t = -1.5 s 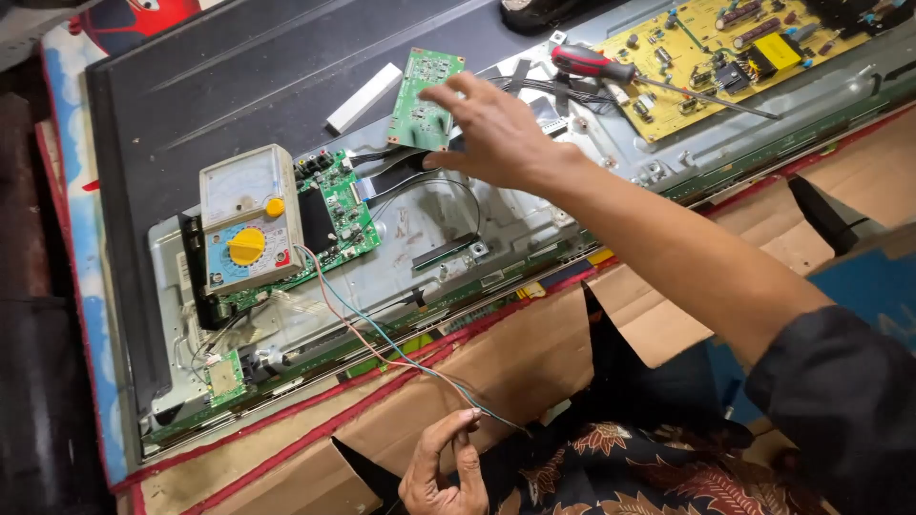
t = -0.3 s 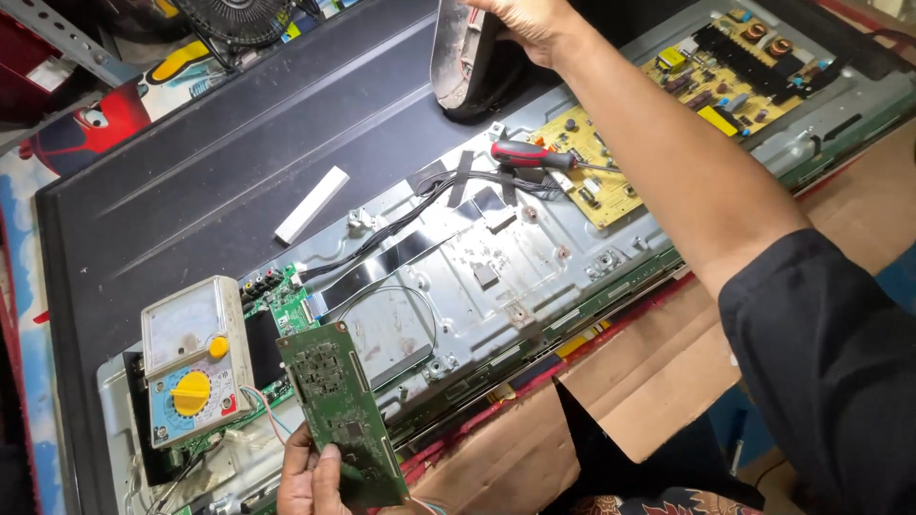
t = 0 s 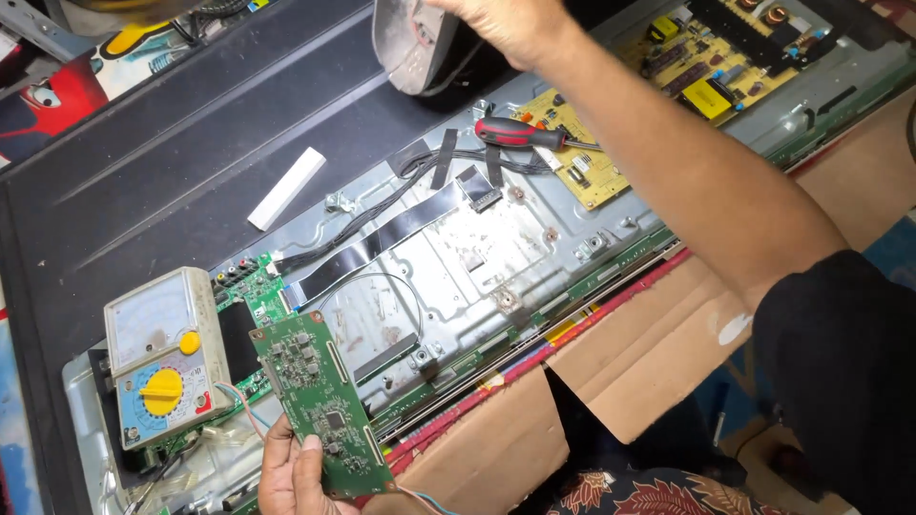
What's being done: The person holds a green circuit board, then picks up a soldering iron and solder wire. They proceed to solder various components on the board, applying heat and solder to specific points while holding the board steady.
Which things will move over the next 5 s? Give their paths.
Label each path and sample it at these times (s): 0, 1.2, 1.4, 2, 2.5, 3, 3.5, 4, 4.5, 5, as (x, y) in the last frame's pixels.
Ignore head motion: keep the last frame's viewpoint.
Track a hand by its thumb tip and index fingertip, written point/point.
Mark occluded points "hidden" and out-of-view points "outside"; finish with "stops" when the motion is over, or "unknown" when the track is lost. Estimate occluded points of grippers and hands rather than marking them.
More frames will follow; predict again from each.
small green circuit board: (322, 406) (422, 275) (433, 271) (441, 262) (443, 264) (447, 260) (434, 247) (420, 243) (414, 248) (403, 253)
dusty grey work lamp with red wires: (415, 40) (440, 126) (432, 123) stops
left hand: (310, 438)/(292, 412) (392, 263)/(403, 258) (404, 265)/(411, 258) (427, 330)/(400, 256) (437, 327)/(423, 293) (434, 327)/(424, 306) (425, 309)/(383, 252) (412, 303)/(330, 232) (407, 304)/(314, 229) (387, 306)/(299, 229)
right hand: (416, 20)/(426, 22) (454, 155)/(465, 110) (482, 223)/(481, 173) (511, 222)/(500, 205) (513, 226)/(497, 222) (509, 229)/(495, 225) (506, 232)/(497, 221) (506, 234)/(514, 199) (502, 237)/(497, 174) (496, 249)/(491, 183)

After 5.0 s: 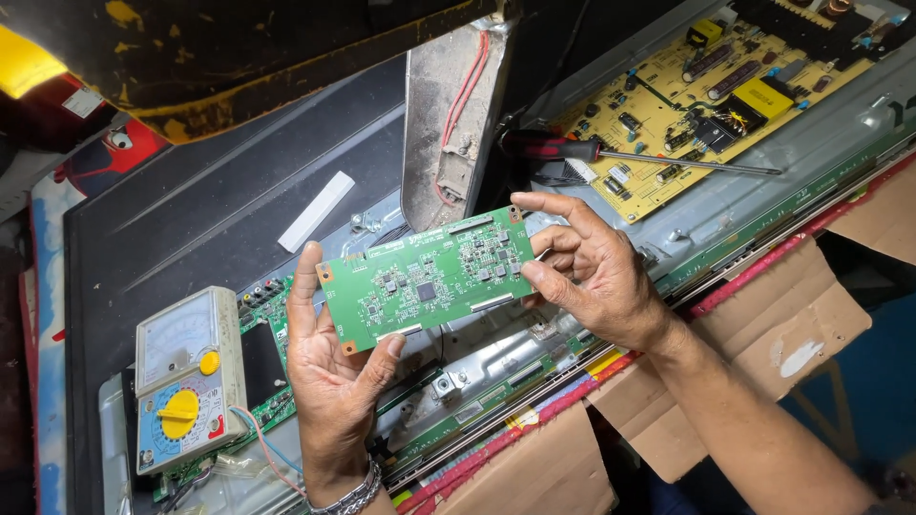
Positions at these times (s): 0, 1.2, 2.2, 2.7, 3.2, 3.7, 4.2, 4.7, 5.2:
small green circuit board: (426, 279) (420, 287) (495, 326) (533, 370) (557, 339) (573, 314) (563, 350) (555, 342) (537, 341)
left hand: (401, 334)/(311, 250) (365, 318)/(335, 260) (428, 346)/(439, 304) (509, 413)/(477, 372) (548, 397)/(505, 346) (533, 389)/(458, 345) (478, 314)/(469, 275) (604, 428)/(505, 332) (527, 421)/(487, 365)
right hand: (525, 271)/(517, 197) (513, 283)/(513, 259) (522, 231)/(517, 217) (556, 356)/(559, 287) (575, 329)/(573, 265) (560, 271)/(534, 277) (585, 327)/(573, 300) (590, 368)/(587, 323) (592, 397)/(586, 348)

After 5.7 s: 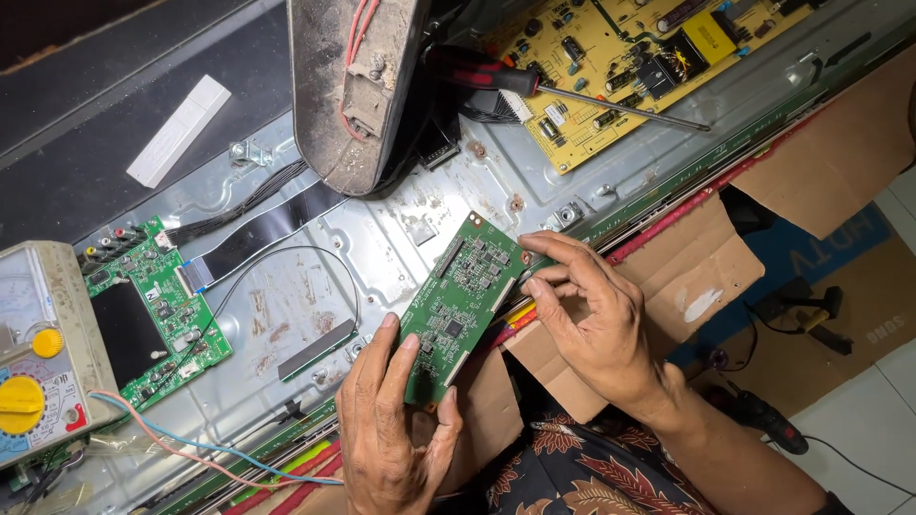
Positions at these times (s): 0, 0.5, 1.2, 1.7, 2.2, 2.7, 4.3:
small green circuit board: (461, 308) (451, 311) (420, 259) (424, 251) (424, 248) (427, 247) (435, 256)
left hand: (444, 385)/(410, 343) (429, 381)/(384, 333) (405, 324)/(330, 270) (400, 314)/(344, 267) (400, 310)/(353, 266) (401, 310)/(351, 266) (409, 320)/(369, 259)
right hand: (535, 285)/(529, 243) (540, 281)/(532, 243) (499, 197)/(492, 182) (489, 189)/(492, 180) (497, 194)/(500, 181) (498, 196)/(503, 184) (499, 193)/(492, 168)

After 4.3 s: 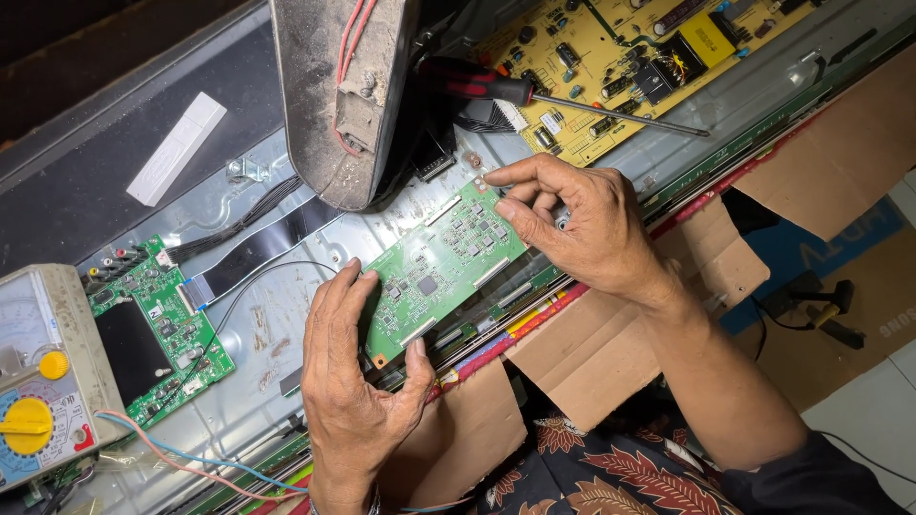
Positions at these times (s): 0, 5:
small green circuit board: (437, 272) (434, 246)
left hand: (412, 337)/(369, 278) (671, 227)/(710, 162)

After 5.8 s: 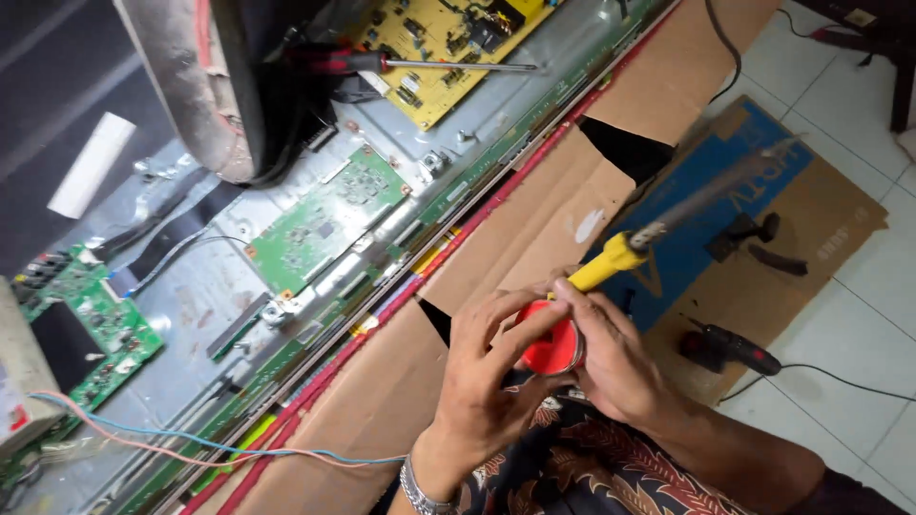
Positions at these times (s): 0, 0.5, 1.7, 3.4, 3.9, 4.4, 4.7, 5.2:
yellow-handled soldering iron: (624, 253) (595, 288) (493, 252) (628, 227) (607, 205) (586, 183) (574, 170) (513, 188)
red spool of solder wire: (545, 338) (445, 362) (391, 358) (193, 302) stops
left hand: (570, 371)/(556, 307) (465, 385)/(410, 330) (401, 370)/(334, 345) (447, 310)/(438, 272) (349, 232)/(321, 211) (313, 215)/(305, 198) (318, 207)/(311, 207) (318, 209)/(323, 212)
right hand: (571, 287)/(541, 278) (511, 341)/(523, 356) (458, 339)/(462, 333) (527, 289)/(521, 309) unknown

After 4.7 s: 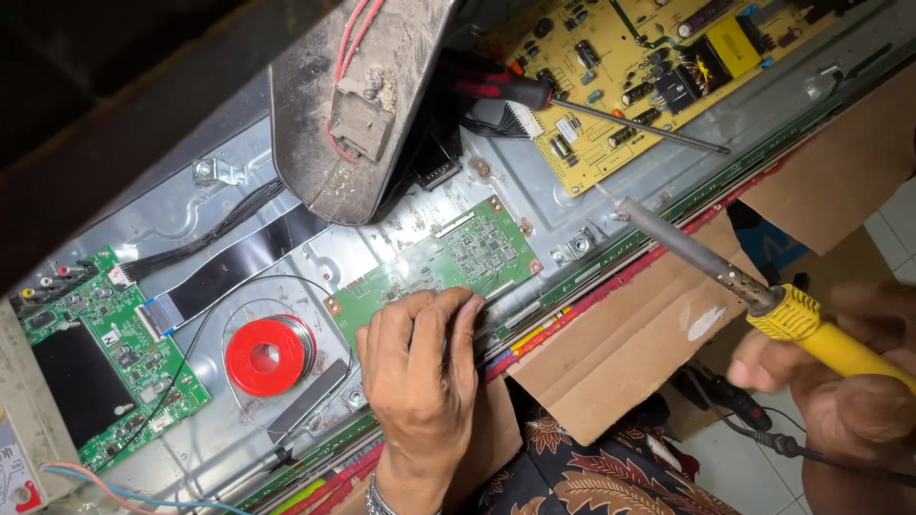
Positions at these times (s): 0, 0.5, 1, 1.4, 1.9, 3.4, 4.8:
yellow-handled soldering iron: (787, 313) (695, 305) (667, 295) (656, 291) (651, 299) outside (769, 262)
left hand: (471, 297)/(462, 295) (466, 294)/(465, 293) (469, 293)/(466, 291) (468, 293)/(466, 292) (470, 291)/(466, 292) (482, 295)/(476, 290) (482, 312)/(479, 307)
right hand: (863, 382)/(821, 334) (743, 307)/(710, 268) (692, 295)/(670, 263) (679, 292)/(658, 260) (668, 297)/(648, 271) outside (831, 284)/(791, 239)

